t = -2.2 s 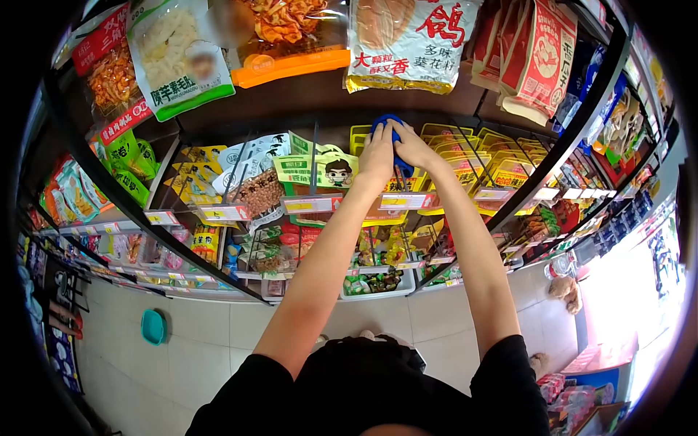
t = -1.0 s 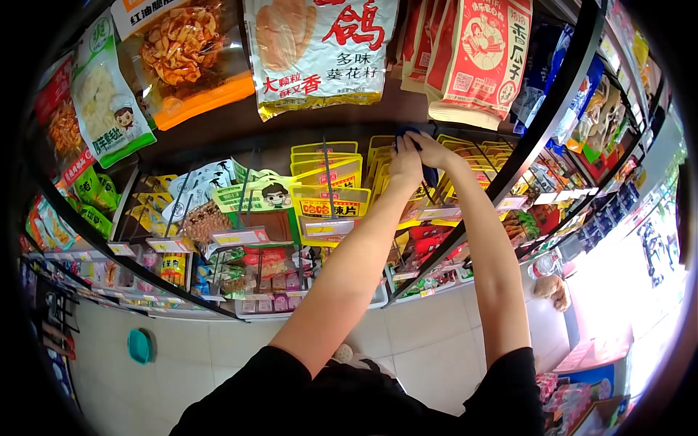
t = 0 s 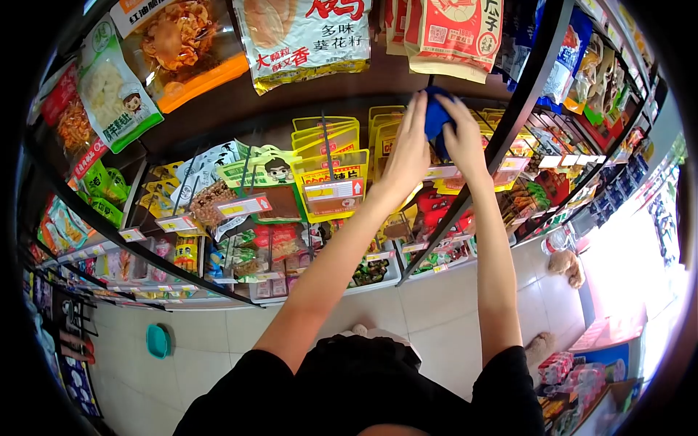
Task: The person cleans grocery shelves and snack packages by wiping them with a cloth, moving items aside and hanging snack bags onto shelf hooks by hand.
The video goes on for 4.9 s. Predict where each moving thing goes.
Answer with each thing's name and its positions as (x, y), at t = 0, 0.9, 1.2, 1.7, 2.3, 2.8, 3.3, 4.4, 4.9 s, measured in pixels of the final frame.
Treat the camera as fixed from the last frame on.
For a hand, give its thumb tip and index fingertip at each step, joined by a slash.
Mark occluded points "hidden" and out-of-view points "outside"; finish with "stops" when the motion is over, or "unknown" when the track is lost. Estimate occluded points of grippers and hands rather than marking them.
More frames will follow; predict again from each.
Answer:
blue cleaning cloth: (436, 120) (447, 188) (464, 236) (450, 247) (403, 266) (361, 264) (339, 257) (324, 274) (291, 276)
left hand: (425, 141)/(429, 103) (425, 178)/(425, 153) (458, 227)/(465, 199) (456, 252)/(442, 221) (393, 263)/(399, 246) (337, 274)/(348, 252) (323, 284)/(325, 255) (305, 256)/(318, 258) (268, 265)/(269, 258)
right hand: (451, 123)/(441, 96) (452, 224)/(453, 191) (456, 247)/(471, 221) (446, 260)/(462, 239) (415, 279)/(428, 253) (374, 258)/(378, 248) (325, 236)/(331, 222) (343, 254)/(334, 261) (311, 258)/(315, 252)

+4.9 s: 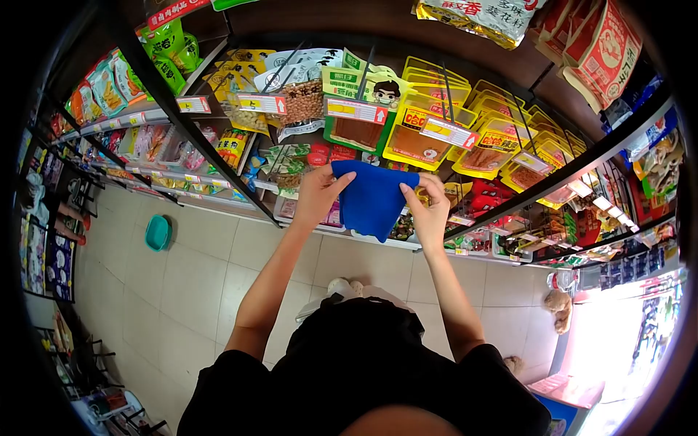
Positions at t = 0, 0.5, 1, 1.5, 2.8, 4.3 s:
blue cleaning cloth: (373, 198) (360, 182) (375, 112) (225, 86) (238, 129) (286, 207)
left hand: (353, 179)/(354, 173) (346, 192)/(337, 158) (341, 132)/(315, 60) (165, 69)/(181, 25) (204, 80)/(231, 96) (267, 219)/(277, 191)
right hand: (402, 187)/(408, 184) (379, 196)/(393, 160) (414, 114)/(474, 66) (325, 26)/(312, 14) (281, 107)/(278, 109) (296, 216)/(299, 186)

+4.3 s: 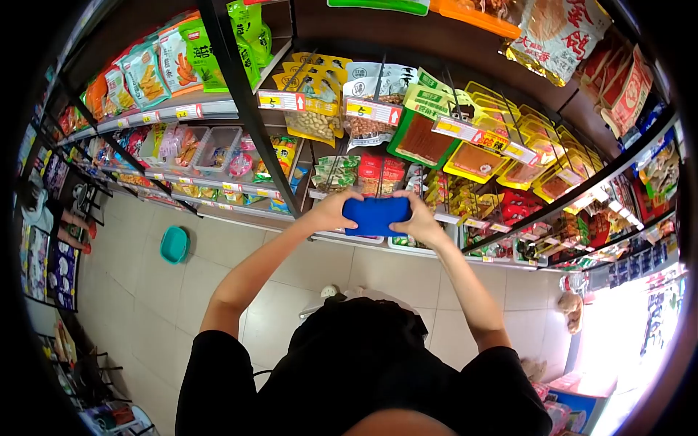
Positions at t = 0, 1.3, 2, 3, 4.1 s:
blue cleaning cloth: (376, 216) (307, 178) (314, 184) (338, 202) (308, 133)
yellow bag of peanuts: (313, 117) (313, 117) (313, 117) (319, 115) (295, 146)
left hand: (355, 229)/(363, 200) (294, 179)/(302, 170) (318, 172)/(325, 157) (308, 125)/(298, 120) (271, 140)/(263, 124)
right hand: (388, 224)/(391, 195) (310, 192)/(308, 176) (305, 202)/(318, 168) (340, 200)/(347, 188) (322, 157)/(303, 126)

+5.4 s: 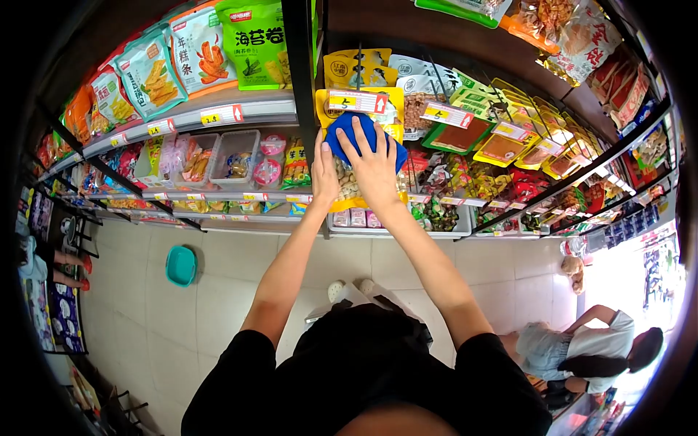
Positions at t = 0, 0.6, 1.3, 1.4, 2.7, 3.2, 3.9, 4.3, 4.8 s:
blue cleaning cloth: (362, 140) (366, 154) (375, 224) (384, 221) (400, 129) (393, 179) (370, 140) (366, 150) (376, 207)
right hand: (353, 157)/(340, 131) (358, 176)/(344, 147) (389, 242)/(373, 217) (399, 237)/(384, 211) (414, 157)/(409, 119) (397, 204)/(390, 172) (368, 165)/(363, 128) (376, 173)/(357, 149) (389, 228)/(368, 209)

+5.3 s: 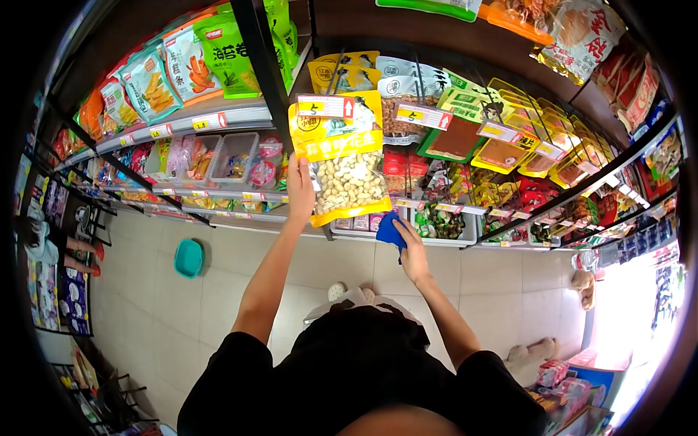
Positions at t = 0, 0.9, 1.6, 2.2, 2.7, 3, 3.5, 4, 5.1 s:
blue cleaning cloth: (392, 232) (395, 254) (373, 255) (289, 214) (259, 172) (231, 165) (228, 165) (331, 182) (372, 198)
yellow bag of peanuts: (341, 159) (350, 243) (330, 248) (240, 164) (250, 162) (234, 159) (227, 160) (235, 163) (235, 163)
yellow bag of peanuts: (348, 82) (348, 82) (348, 82) (348, 82) (348, 82) (348, 82) (348, 82) (348, 82) (341, 115)
left hand: (303, 158)/(306, 153) (318, 242)/(322, 240) (322, 265)/(311, 245) (223, 172)/(224, 171) (236, 167)/(230, 166) (225, 171)/(216, 163) (224, 176)/(221, 160) (315, 189)/(317, 172) (338, 131)/(327, 122)
right hand: (409, 250)/(395, 222) (399, 255)/(393, 239) (358, 253)/(355, 245) (283, 209)/(289, 201) (258, 174)/(260, 155) (244, 180)/(227, 166) (244, 179)/(227, 161) (341, 207)/(330, 170) (387, 222)/(377, 190)

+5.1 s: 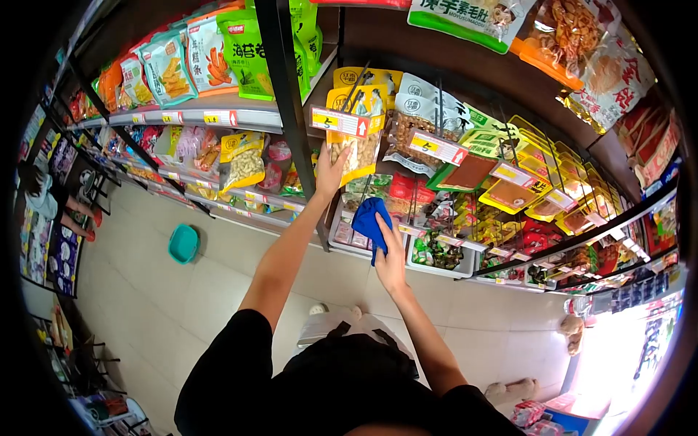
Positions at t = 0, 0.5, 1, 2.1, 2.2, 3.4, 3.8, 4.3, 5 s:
blue cleaning cloth: (372, 223) (375, 224) (387, 205) (382, 203) (384, 201) (344, 240) (350, 260) (352, 196) (335, 282)
yellow bag of peanuts: (354, 133) (341, 170) (336, 184) (339, 193) (340, 205) (349, 216) (353, 219) (349, 223) (308, 234)
left hand: (349, 148)/(340, 137) (332, 187)/(326, 175) (324, 190)/(322, 179) (320, 205)/(319, 194) (321, 216)/(320, 204) (327, 223)/(327, 205) (332, 225)/(332, 210) (331, 222)/(330, 204) (292, 241)/(289, 227)
right hand: (384, 250)/(378, 216) (383, 253)/(383, 215) (393, 240)/(394, 198) (390, 234)/(390, 196) (390, 231)/(392, 193) (341, 269)/(332, 254) (353, 287)/(340, 270) (348, 224)/(339, 201) (348, 304)/(334, 294)

